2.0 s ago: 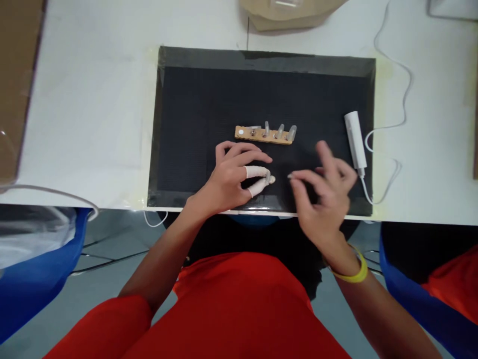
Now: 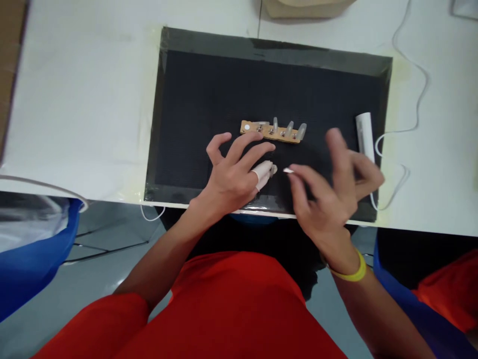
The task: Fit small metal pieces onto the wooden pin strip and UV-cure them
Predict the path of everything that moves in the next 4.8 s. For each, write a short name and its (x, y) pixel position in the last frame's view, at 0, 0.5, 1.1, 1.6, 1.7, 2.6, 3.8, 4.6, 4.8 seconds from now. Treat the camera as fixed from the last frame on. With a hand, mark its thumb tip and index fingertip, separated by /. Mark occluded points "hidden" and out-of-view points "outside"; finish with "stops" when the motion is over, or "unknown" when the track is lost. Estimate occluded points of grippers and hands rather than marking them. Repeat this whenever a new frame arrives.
clear plastic nail tip: (272, 170) (272, 171) (272, 172) (275, 187) (273, 187) (273, 183) (270, 166) (265, 160) (266, 159)
small white sliver-shaped tool: (288, 171) (277, 181) (293, 168) (299, 187) (282, 193) (269, 198) (291, 174) (247, 195) (273, 177)
left hand: (272, 170)/(269, 173) (272, 171)/(269, 172) (271, 168)/(270, 170) (274, 182)/(273, 185) (273, 182)/(273, 186) (271, 179)/(272, 182) (269, 169)/(268, 165) (267, 159)/(263, 156) (263, 157)/(262, 156)
right hand: (285, 181)/(280, 174) (283, 187)/(278, 179) (285, 182)/(281, 174) (295, 191)/(292, 183) (294, 193)/(289, 185) (287, 190)/(283, 183) (288, 186)/(282, 178) (267, 188)/(261, 182) (272, 186)/(267, 181)

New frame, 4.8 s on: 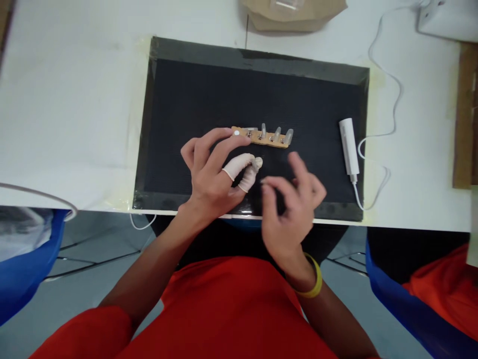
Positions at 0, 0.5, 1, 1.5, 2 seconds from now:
clear plastic nail tip: (255, 165) (258, 170) (264, 199) stops
small white sliver-shaped tool: (263, 182) (290, 167) (298, 170) (290, 185) (278, 193)
left hand: (252, 162)/(251, 161) (257, 168)/(257, 168) (263, 195)/(263, 198) (264, 197)/(264, 200) (262, 193)/(261, 196)
right hand: (262, 191)/(257, 186) (285, 177)/(281, 171) (298, 176)/(293, 169) (295, 186)/(289, 178) (290, 192)/(283, 183)

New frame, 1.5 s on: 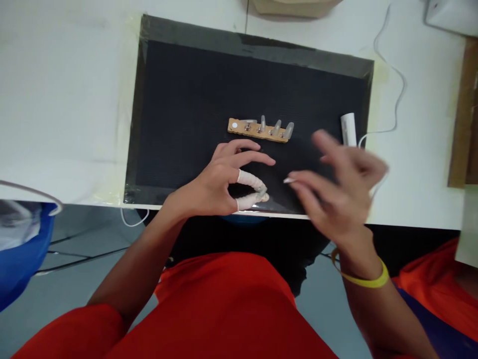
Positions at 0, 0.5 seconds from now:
small white sliver-shaped tool: (288, 181) (277, 189)

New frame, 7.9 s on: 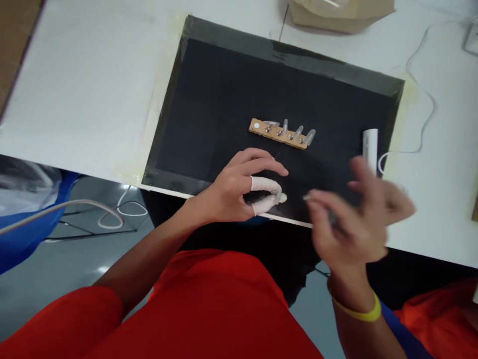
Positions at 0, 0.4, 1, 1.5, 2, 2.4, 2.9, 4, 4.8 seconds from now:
clear plastic nail tip: (277, 197) (278, 192) (278, 195) (271, 191) (252, 120) stops
small white sliver-shaped tool: (306, 197) (286, 198) (302, 205) (270, 230) (279, 224) (265, 222) (247, 223) (304, 197) (305, 173)
left hand: (277, 194)/(280, 194) (277, 189)/(280, 190) (278, 192)/(279, 194) (271, 187)/(274, 187) (254, 117)/(254, 117) (254, 120)/(255, 121) (254, 128)/(256, 123) (255, 130)/(258, 128) (252, 123)/(259, 121)
right hand: (306, 200)/(305, 191) (306, 196)/(299, 187) (313, 202)/(312, 193) (286, 221)/(280, 219) (283, 224)/(279, 223) (271, 223)/(264, 222) (257, 222)/(248, 222) (300, 197)/(296, 193) (306, 177)/(302, 172)

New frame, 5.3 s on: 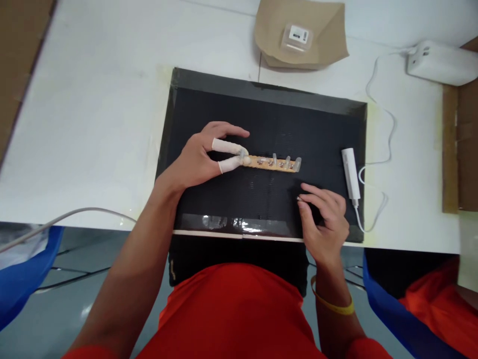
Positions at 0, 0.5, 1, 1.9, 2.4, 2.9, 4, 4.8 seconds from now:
clear plastic nail tip: (243, 157) (248, 211) (242, 205) (219, 197) (218, 191) (218, 184) hidden (219, 197)
small metal nail-tip holder: (243, 160) (242, 186) (241, 208) (237, 204) stops
small white sliver-shaped tool: (299, 198) (255, 230) (270, 200) (269, 211) stops
left hand: (248, 159)/(251, 158) (246, 207)/(252, 208) (240, 203)/(245, 202) (205, 192)/(210, 192) (205, 195)/(221, 191) (211, 192)/(222, 189) (218, 184)/(218, 185) (222, 203)/(221, 190)
right hand: (302, 200)/(298, 196) (268, 223)/(261, 221) (276, 204)/(270, 199) (271, 212)/(269, 209) stops

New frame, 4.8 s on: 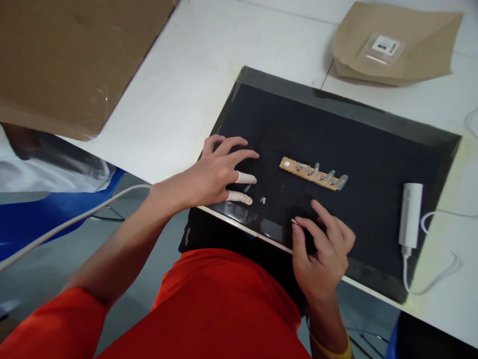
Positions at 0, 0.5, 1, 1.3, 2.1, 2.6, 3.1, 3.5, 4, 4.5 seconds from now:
clear plastic nail tip: (247, 188) (248, 187) (247, 190) (262, 201) (264, 198) stops
left hand: (248, 195)/(251, 183) (247, 192)/(248, 184) (250, 193)/(245, 187) (267, 200)/(262, 194) (271, 196)/(263, 194) (271, 201)/(267, 190) (270, 203)/(265, 193) (271, 200)/(264, 194) (271, 195)/(265, 193) (270, 196)/(266, 190)

